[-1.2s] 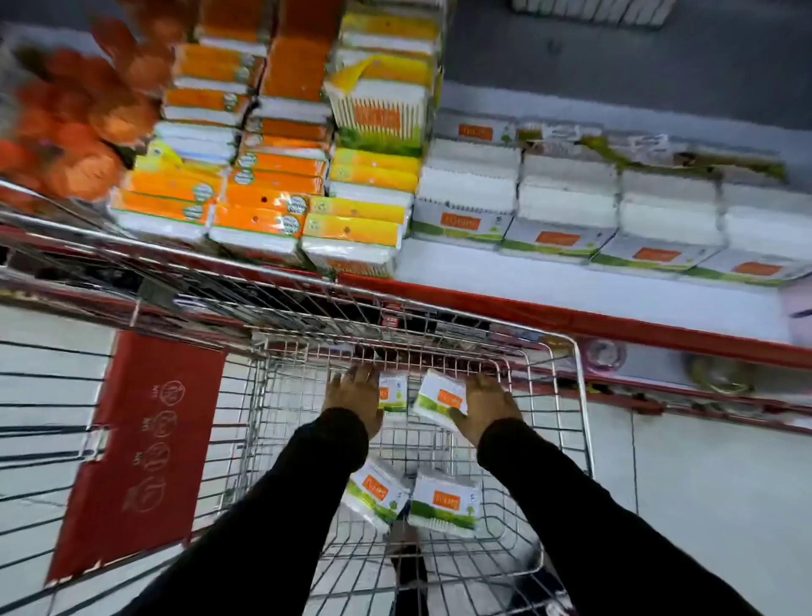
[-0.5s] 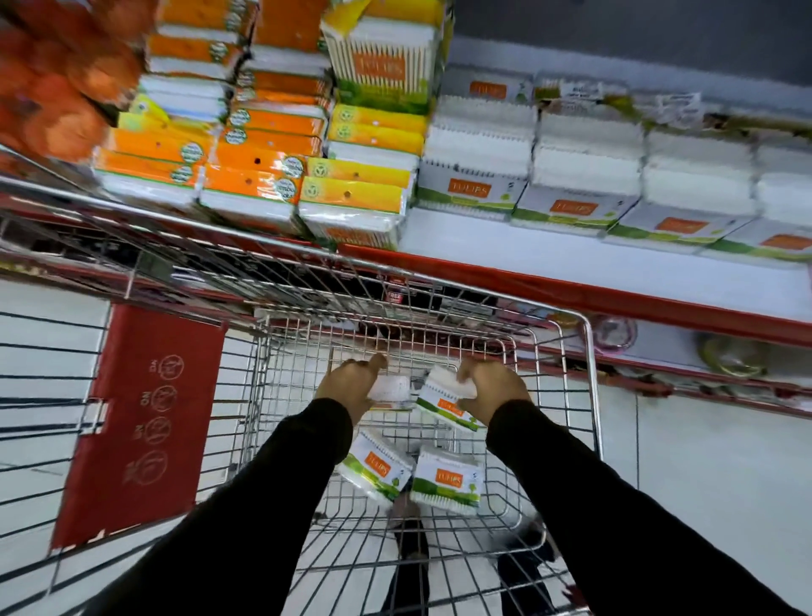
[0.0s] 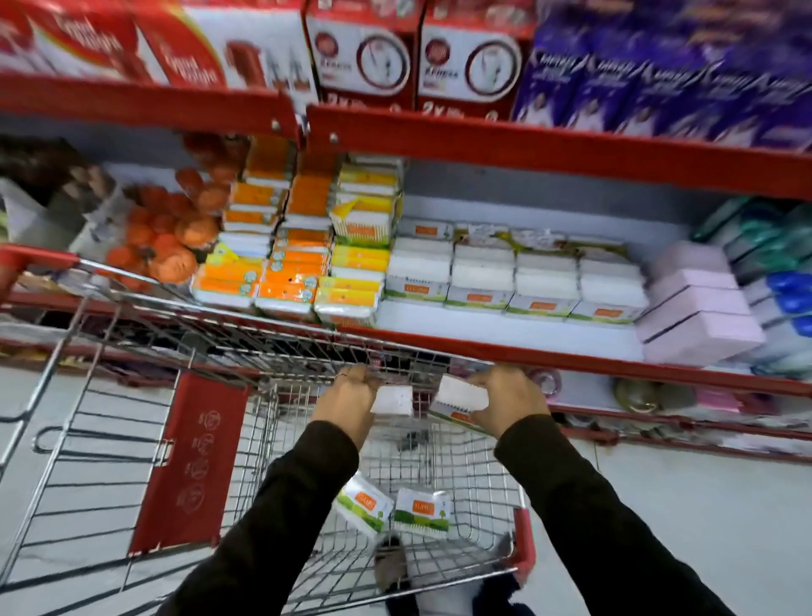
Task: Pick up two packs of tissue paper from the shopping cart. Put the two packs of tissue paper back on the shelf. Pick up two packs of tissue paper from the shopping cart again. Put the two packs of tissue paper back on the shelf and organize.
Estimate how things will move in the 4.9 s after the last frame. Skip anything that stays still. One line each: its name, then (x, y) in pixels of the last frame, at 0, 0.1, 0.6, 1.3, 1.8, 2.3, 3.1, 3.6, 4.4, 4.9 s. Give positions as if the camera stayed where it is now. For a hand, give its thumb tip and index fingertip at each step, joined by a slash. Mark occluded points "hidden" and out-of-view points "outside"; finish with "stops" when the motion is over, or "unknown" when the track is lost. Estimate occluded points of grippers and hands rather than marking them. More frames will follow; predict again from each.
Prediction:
white and green tissue pack: (391, 403) (402, 386) (427, 312) (410, 313) stops
white and green tissue pack: (459, 403) (473, 387) (470, 315) (477, 322) stops
white and green tissue pack: (363, 505) (363, 505) (363, 505) (363, 505) (376, 512) (364, 504) (474, 387) (594, 330) (579, 327) (556, 323)
white and green tissue pack: (421, 512) (421, 512) (421, 512) (421, 512) (417, 511) (421, 496) (576, 383) (638, 329) (631, 334) (619, 328)
left hand: (359, 407)/(374, 381) (368, 385)/(387, 356) (392, 307)/(406, 291) (386, 420)/(393, 390) (365, 503)/(375, 471) (349, 506)/(355, 476) (465, 391)/(466, 356) (562, 328)/(571, 302) (570, 323)/(552, 306) (539, 320)/(544, 338)
right hand: (476, 410)/(469, 390) (492, 390)/(486, 365) (502, 318)/(480, 293) (440, 425)/(443, 401) (424, 509)/(427, 488) (437, 500)/(434, 473) (604, 395)/(590, 358) (666, 339)/(646, 310) (639, 331)/(636, 327) (652, 317)/(607, 327)

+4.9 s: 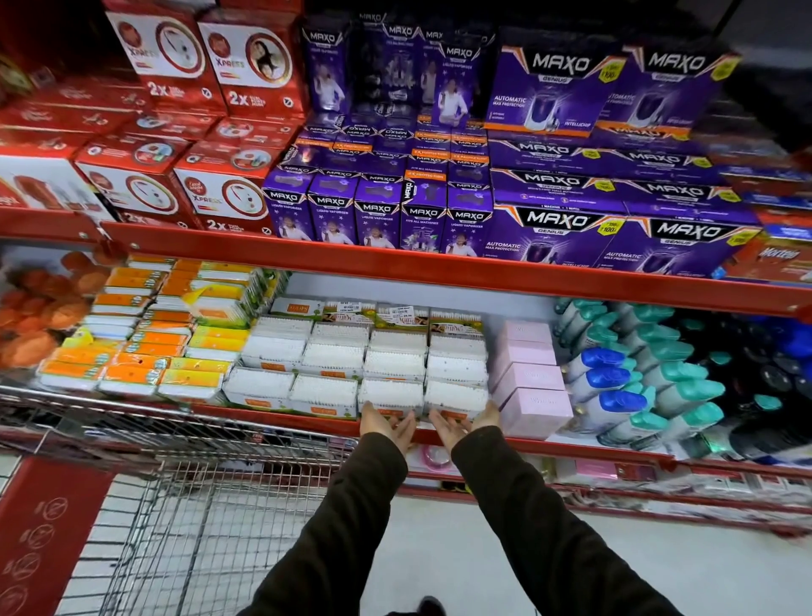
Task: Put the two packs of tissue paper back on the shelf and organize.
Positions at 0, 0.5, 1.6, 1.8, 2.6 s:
white and green tissue pack: (258, 389) (258, 389) (259, 389) (261, 385) (247, 372)
left hand: (372, 397)/(391, 412) (326, 411)/(350, 419) (247, 397)/(262, 407) (240, 381)/(257, 396) (309, 364)/(301, 331)
right hand: (481, 391)/(449, 400) (454, 395)/(427, 415) (373, 390)/(347, 412) (359, 383)/(335, 404) (348, 371)/(360, 343)

